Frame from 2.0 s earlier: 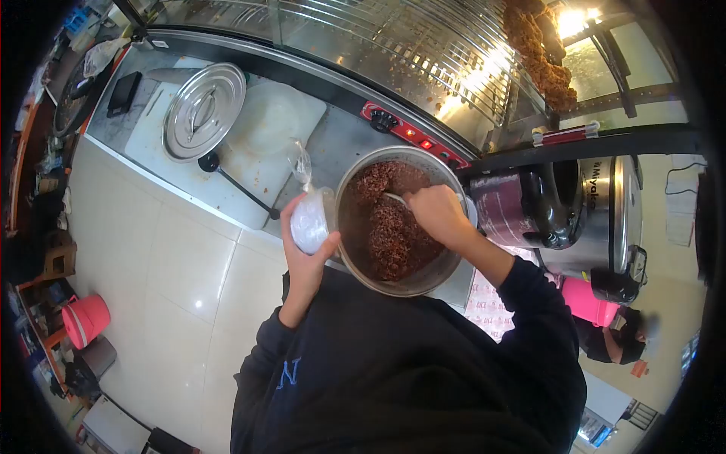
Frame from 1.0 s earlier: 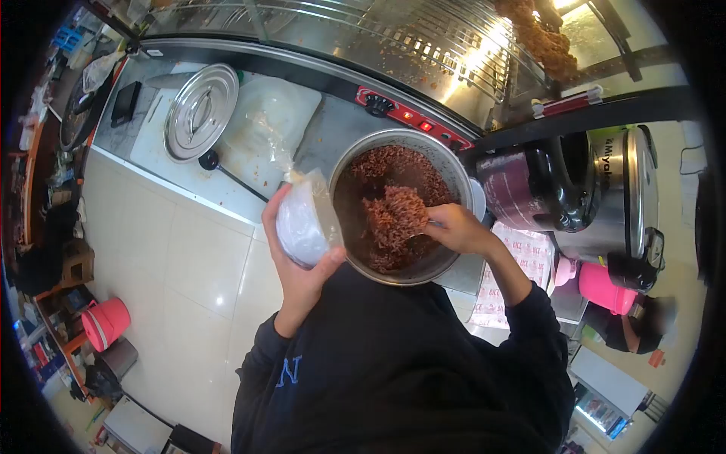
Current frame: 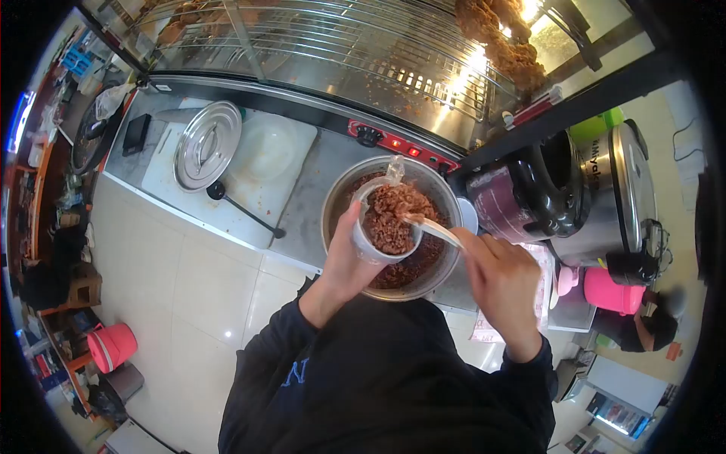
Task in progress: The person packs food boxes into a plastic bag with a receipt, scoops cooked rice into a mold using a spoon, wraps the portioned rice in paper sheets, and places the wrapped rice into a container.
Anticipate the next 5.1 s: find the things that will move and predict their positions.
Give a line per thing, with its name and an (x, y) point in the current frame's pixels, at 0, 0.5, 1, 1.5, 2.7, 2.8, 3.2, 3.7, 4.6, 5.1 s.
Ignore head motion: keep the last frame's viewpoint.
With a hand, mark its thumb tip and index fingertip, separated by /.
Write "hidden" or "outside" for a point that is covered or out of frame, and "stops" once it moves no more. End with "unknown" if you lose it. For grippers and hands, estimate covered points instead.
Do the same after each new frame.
white plastic-wrapped rice mold cup: (387, 222) (365, 224) (310, 218) (300, 225) (390, 219) (387, 222) (374, 211) (372, 227) (364, 218) (334, 240)
white rice paddle: (433, 228) (396, 227) (383, 231) (384, 248) (420, 208) (397, 216) (451, 205) (386, 238) (380, 229) (392, 224)
molded red rice portion: hidden hidden hidden hidden (392, 218) (388, 224) (377, 211) (371, 211) (359, 211) (329, 238)
left hand: (352, 198)/(393, 193) (324, 203)/(366, 195) (260, 212)/(301, 187) (251, 228)/(288, 199) (355, 197)/(395, 195) (359, 199)/(396, 198) (325, 187)/(380, 181) (370, 222)/(377, 196) (326, 197)/(373, 190) (292, 217)/(344, 205)
right hand: (463, 257)/(456, 237) (442, 241)/(431, 224) (389, 235)/(400, 235) (384, 251)/(384, 248) (447, 266)/(448, 214) (428, 271)/(426, 222) (460, 245)/(462, 212) (398, 263)/(394, 233) (406, 260)/(393, 235) (414, 233)/(408, 214)

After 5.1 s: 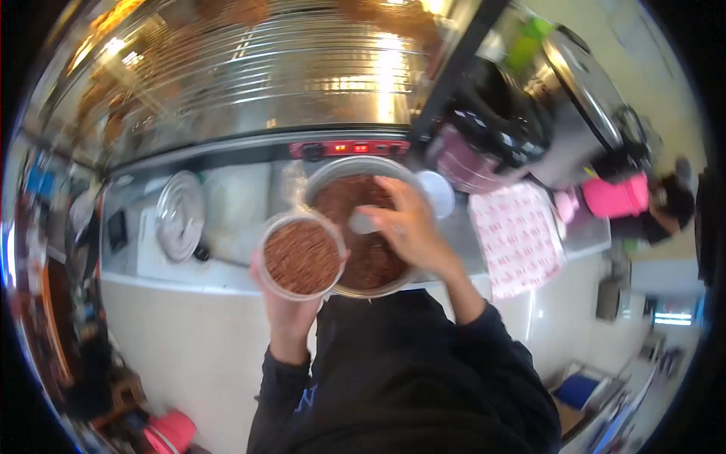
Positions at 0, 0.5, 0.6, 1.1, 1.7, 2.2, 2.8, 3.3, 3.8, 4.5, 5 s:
white plastic-wrapped rice mold cup: (302, 257) (533, 262) (548, 246) (531, 237) (410, 326) (287, 301) (297, 290) (284, 283) (346, 223) (359, 223) (267, 229)
white rice paddle: (365, 222) (375, 227) (375, 227) (375, 227) (375, 227) (372, 203) (377, 252) (381, 248) (381, 194) (375, 233) (383, 208)
molded red rice portion: (302, 257) (526, 263) (541, 246) (517, 239) (521, 232) stops
left hand: (256, 249)/(300, 222) (512, 261)/(508, 239) (524, 256)/(520, 235) (514, 284)/(505, 266) (371, 301)/(406, 264) (261, 327)/(277, 292) (283, 298)/(292, 278) (282, 291)/(271, 271) (332, 220)/(335, 204) (326, 212)/(355, 198) (223, 243)/(252, 210)
right hand: (377, 221)/(365, 207) (546, 239)/(529, 239) (558, 231)/(546, 226) (534, 229)/(532, 225) (438, 269)/(434, 263) (397, 212)/(396, 207) (385, 244)/(382, 242) (386, 241)/(381, 241) (409, 215)/(396, 194) (426, 236)/(401, 220) (409, 203)/(407, 199)

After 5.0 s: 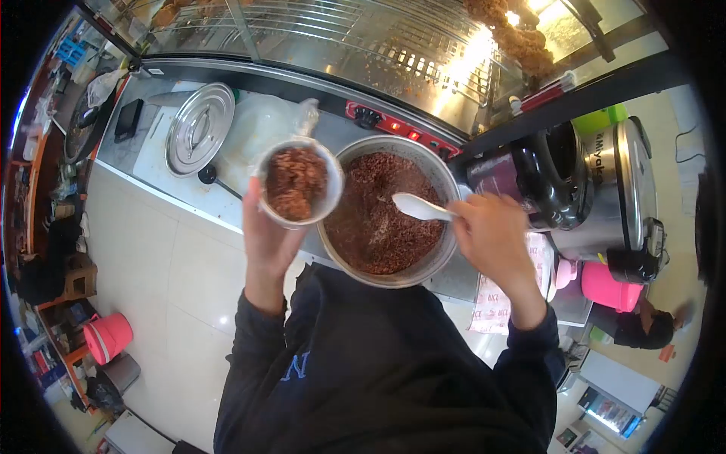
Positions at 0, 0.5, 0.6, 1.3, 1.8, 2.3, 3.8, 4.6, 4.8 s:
white plastic-wrapped rice mold cup: (299, 182) (282, 197) (283, 195) (350, 201) (382, 212) (376, 215) (371, 213) (355, 211) (360, 212)
white rice paddle: (423, 209) (373, 233) (373, 235) (442, 199) (400, 213) (391, 217) (376, 222) (372, 216) (402, 206)
left hand: (245, 178)/(291, 155) (254, 214)/(266, 185) (260, 213)/(269, 186) (353, 216)/(331, 180) (381, 202)/(379, 187) (360, 194)/(380, 186) (347, 199)/(364, 183) (325, 195)/(357, 184) (323, 192)/(362, 181)
right hand: (454, 217)/(453, 212) (380, 229)/(374, 229) (380, 232)/(373, 232) (462, 215)/(454, 207) (425, 274)/(422, 230) (427, 271)/(414, 230) (398, 251)/(389, 227) (408, 249)/(393, 229) (435, 239)/(416, 218)

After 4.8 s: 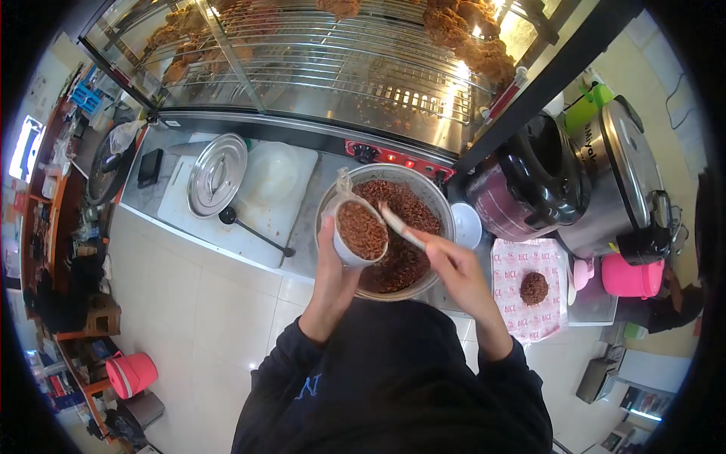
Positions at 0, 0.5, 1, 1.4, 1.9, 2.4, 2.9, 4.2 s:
white plastic-wrapped rice mold cup: (358, 232) (352, 240) (402, 302) (468, 294) (470, 277) stops
white rice paddle: (400, 226) (376, 225) (401, 229) stops
pink printed rice wrapping paper: (529, 289) (529, 289) (529, 289) (529, 289) (529, 289) (530, 296) (528, 313) (516, 311)
molded red rice portion: (533, 288) (533, 288) (533, 288) (533, 288) (533, 288) (533, 288) (530, 315) hidden
left hand: (324, 217)/(358, 205) (310, 216)/(357, 209) (360, 285)/(396, 270) (455, 288)/(459, 273) (513, 342)/(524, 322) (510, 348)/(518, 337) (513, 351)/(516, 346) (534, 338)/(539, 319)
right hand: (424, 245)/(408, 230) (402, 251)/(387, 232) (427, 289)/(408, 275) (491, 284)/(484, 276) (544, 344)/(543, 333) (545, 351)/(544, 351) (550, 358)/(553, 345) (559, 305)/(555, 302)

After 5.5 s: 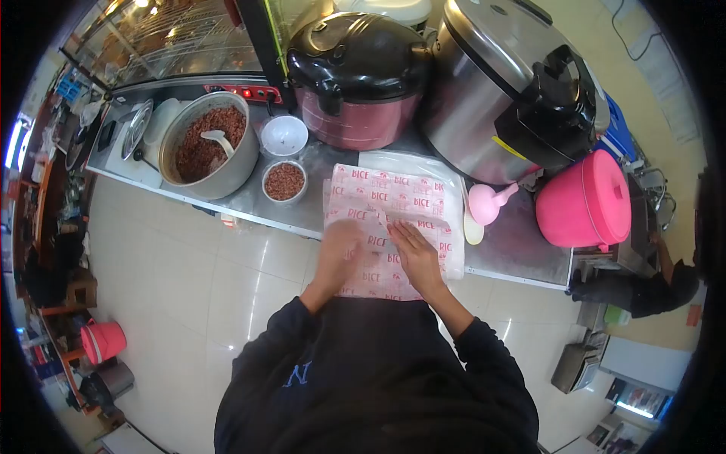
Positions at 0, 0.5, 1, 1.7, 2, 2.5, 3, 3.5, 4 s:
pink printed rice wrapping paper: (386, 234) (387, 238) (395, 234) (395, 223) (393, 227) (390, 232) (395, 224) (488, 264) (615, 214)
left hand: (361, 245)/(363, 226) (357, 232)/(369, 211) (361, 241)/(365, 234) (370, 213)/(368, 199) (369, 224)/(372, 211) (374, 248)/(375, 232) (377, 248)/(378, 222) (484, 275)/(482, 253) (626, 223)/(614, 180)
right hand: (400, 246)/(392, 228) (394, 251)/(390, 230) (418, 253)/(419, 243) (414, 215)/(417, 203) (414, 226)/(415, 216) (394, 247)/(411, 222) (393, 223)/(406, 212) (489, 286)/(512, 231) (629, 185)/(631, 179)

